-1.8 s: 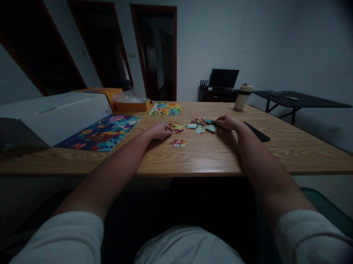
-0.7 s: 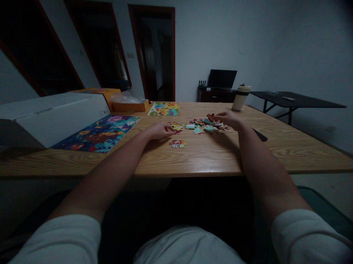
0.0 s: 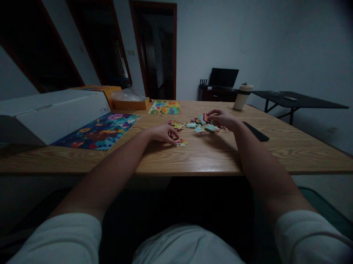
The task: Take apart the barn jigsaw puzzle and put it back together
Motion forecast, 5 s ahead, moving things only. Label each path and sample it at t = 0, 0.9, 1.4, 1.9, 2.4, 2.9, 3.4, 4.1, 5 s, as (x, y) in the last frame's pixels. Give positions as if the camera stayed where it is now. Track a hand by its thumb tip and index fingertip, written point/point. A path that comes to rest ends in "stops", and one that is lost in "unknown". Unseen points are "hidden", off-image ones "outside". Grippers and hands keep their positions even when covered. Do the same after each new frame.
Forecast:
orange and blue roof puzzle piece: (203, 118) (180, 129) (178, 131) (163, 133) (159, 131) hidden hidden hidden hidden
pale blue and red puzzle piece: hidden hidden hidden hidden hidden (218, 116) (182, 137) (182, 137) (169, 136)
left hand: (177, 146)/(180, 141) (179, 131)/(180, 131) (175, 132)/(172, 132) (162, 132)/(157, 134) (163, 130)/(157, 132) (173, 132)/(167, 133) (177, 136)/(177, 134) (178, 140)/(180, 138) (172, 134)/(168, 136)
right hand: (206, 119)/(206, 118) (180, 131)/(185, 136) (182, 137)/(182, 136) (191, 133)/(190, 133) (216, 126)/(217, 125) (221, 115)/(220, 113) (192, 136)/(186, 137) (189, 144)/(187, 135) (216, 121)/(217, 122)

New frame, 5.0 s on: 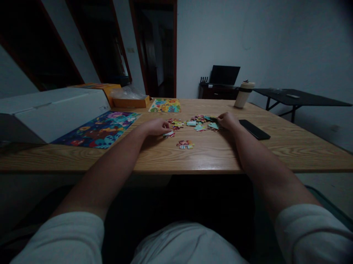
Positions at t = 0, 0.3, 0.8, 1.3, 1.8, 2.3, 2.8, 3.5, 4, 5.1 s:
red and yellow joined puzzle section: (185, 144) (185, 144) (185, 144) (185, 146) (187, 146) (197, 144) (197, 144) (197, 144) (197, 144) (203, 143)
red barn window puzzle piece: (214, 119) (200, 118) (184, 140) (183, 139) (180, 136) (177, 137) (177, 138) (176, 139) (178, 141) (178, 142)
left hand: (173, 132)/(168, 134) (175, 129)/(174, 129) (180, 141)/(181, 136) (181, 141)/(182, 137) (176, 139)/(178, 133) (161, 135)/(160, 130) (166, 138)/(168, 134) (165, 139)/(172, 131) (175, 146)/(181, 136) (181, 148)/(176, 140)
right hand: (217, 119)/(218, 120) (202, 118)/(202, 119) (194, 135)/(192, 133) (192, 148)/(190, 139) (194, 149)/(191, 141) (198, 137)/(196, 132) (182, 141)/(183, 139) (181, 141)/(181, 139) (191, 142)/(185, 133) (205, 145)/(205, 141)

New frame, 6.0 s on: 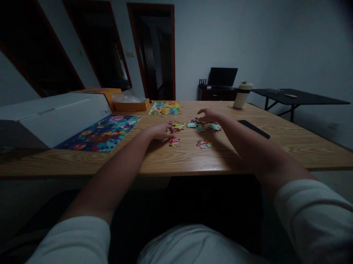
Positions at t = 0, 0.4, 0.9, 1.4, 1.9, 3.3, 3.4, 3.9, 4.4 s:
pink and yellow barn puzzle piece: hidden hidden (190, 123) (189, 140) (187, 141) (188, 141) (191, 140) (193, 140) hidden
left hand: (175, 138)/(173, 136) (177, 140)/(175, 136) (177, 139)/(176, 135) (176, 149)/(179, 139) (176, 149)/(180, 142) (175, 146)/(178, 135) (170, 142)/(172, 131) (163, 142)/(163, 135) (169, 140)/(168, 139)
right hand: (200, 122)/(199, 116) (195, 125)/(196, 124) (189, 129)/(186, 123) (188, 146)/(186, 143) (185, 147)/(180, 143) (188, 148)/(184, 146) (191, 148)/(186, 144) (194, 142)/(195, 139) (186, 148)/(183, 147)

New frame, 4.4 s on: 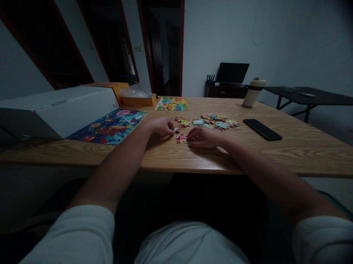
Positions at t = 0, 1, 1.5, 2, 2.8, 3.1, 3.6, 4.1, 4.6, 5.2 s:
orange and blue roof puzzle piece: hidden hidden hidden hidden (162, 128) (163, 128) (163, 127) (181, 123) (187, 131) (185, 133)
pale blue and red puzzle piece: (176, 130) (181, 134) (180, 135) (180, 136) (178, 132) stops
left hand: (174, 135)/(173, 134) (179, 139)/(183, 138) (175, 138)/(182, 140) unknown
right hand: (191, 144)/(188, 142) (188, 143)/(182, 140) (187, 143)/(182, 141) (187, 144)/(182, 141) (206, 139)/(206, 134) (206, 141)/(206, 135) (204, 137)/(205, 136) (195, 132)/(193, 120) (192, 133)/(190, 129) (189, 134)/(186, 132)

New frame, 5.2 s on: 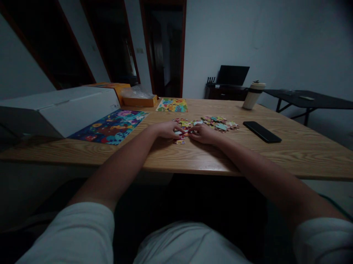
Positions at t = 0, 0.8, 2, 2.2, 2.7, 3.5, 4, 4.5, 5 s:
red and yellow joined puzzle section: (217, 144) (217, 144) (217, 144) (217, 144) (217, 144) (205, 151) (199, 150) (198, 149) (194, 151)
pink and yellow barn puzzle piece: hidden hidden (201, 138) (201, 137) (197, 143) (199, 142) (198, 142) (195, 141) (191, 142)
left hand: (182, 140)/(186, 136) (182, 141)/(185, 140) (181, 143)/(183, 137) (179, 143)/(183, 135) (181, 141)/(185, 134) (198, 144)/(196, 143) (199, 145)/(196, 144) (182, 132)/(183, 128) (183, 139)/(183, 136)
right hand: (190, 135)/(186, 133) (190, 135)/(188, 134) (208, 142)/(205, 136) (206, 143)/(203, 138) (205, 144)/(201, 139) (214, 157)/(207, 149) (205, 153)/(199, 149) (205, 157)/(198, 139) (199, 157)/(193, 139)

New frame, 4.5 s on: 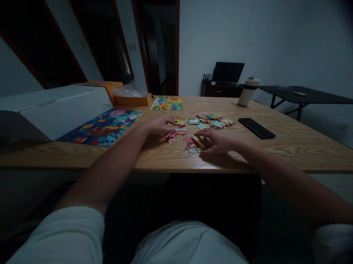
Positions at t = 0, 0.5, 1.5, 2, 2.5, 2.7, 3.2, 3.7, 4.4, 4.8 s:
red and yellow joined puzzle section: (194, 148) (190, 150) (186, 147) (200, 150) (204, 151) stops
pink and yellow barn puzzle piece: (191, 139) (187, 141) (185, 138) (196, 141) (199, 142) (199, 142) (199, 142) (199, 142) hidden hidden
red and purple puzzle piece: hidden hidden hidden hidden (173, 120) (173, 120) (173, 120) (179, 109) (173, 136) (174, 146)
left hand: (177, 131)/(179, 127) (178, 138)/(178, 135) (177, 137)/(179, 136) (173, 138)/(176, 137) (171, 128)/(172, 127) (169, 124)/(168, 117) (173, 124)/(169, 121) (177, 116)/(173, 107) (170, 140)/(176, 133) (173, 139)/(179, 131)
right hand: (201, 156)/(193, 138) (195, 156)/(188, 138) (191, 151)/(185, 139) (206, 155)/(197, 142) (208, 134)/(206, 132) (211, 130)/(210, 130) (209, 132)/(208, 132) (197, 121)/(195, 118) (177, 134)/(174, 131) (179, 145)/(175, 144)

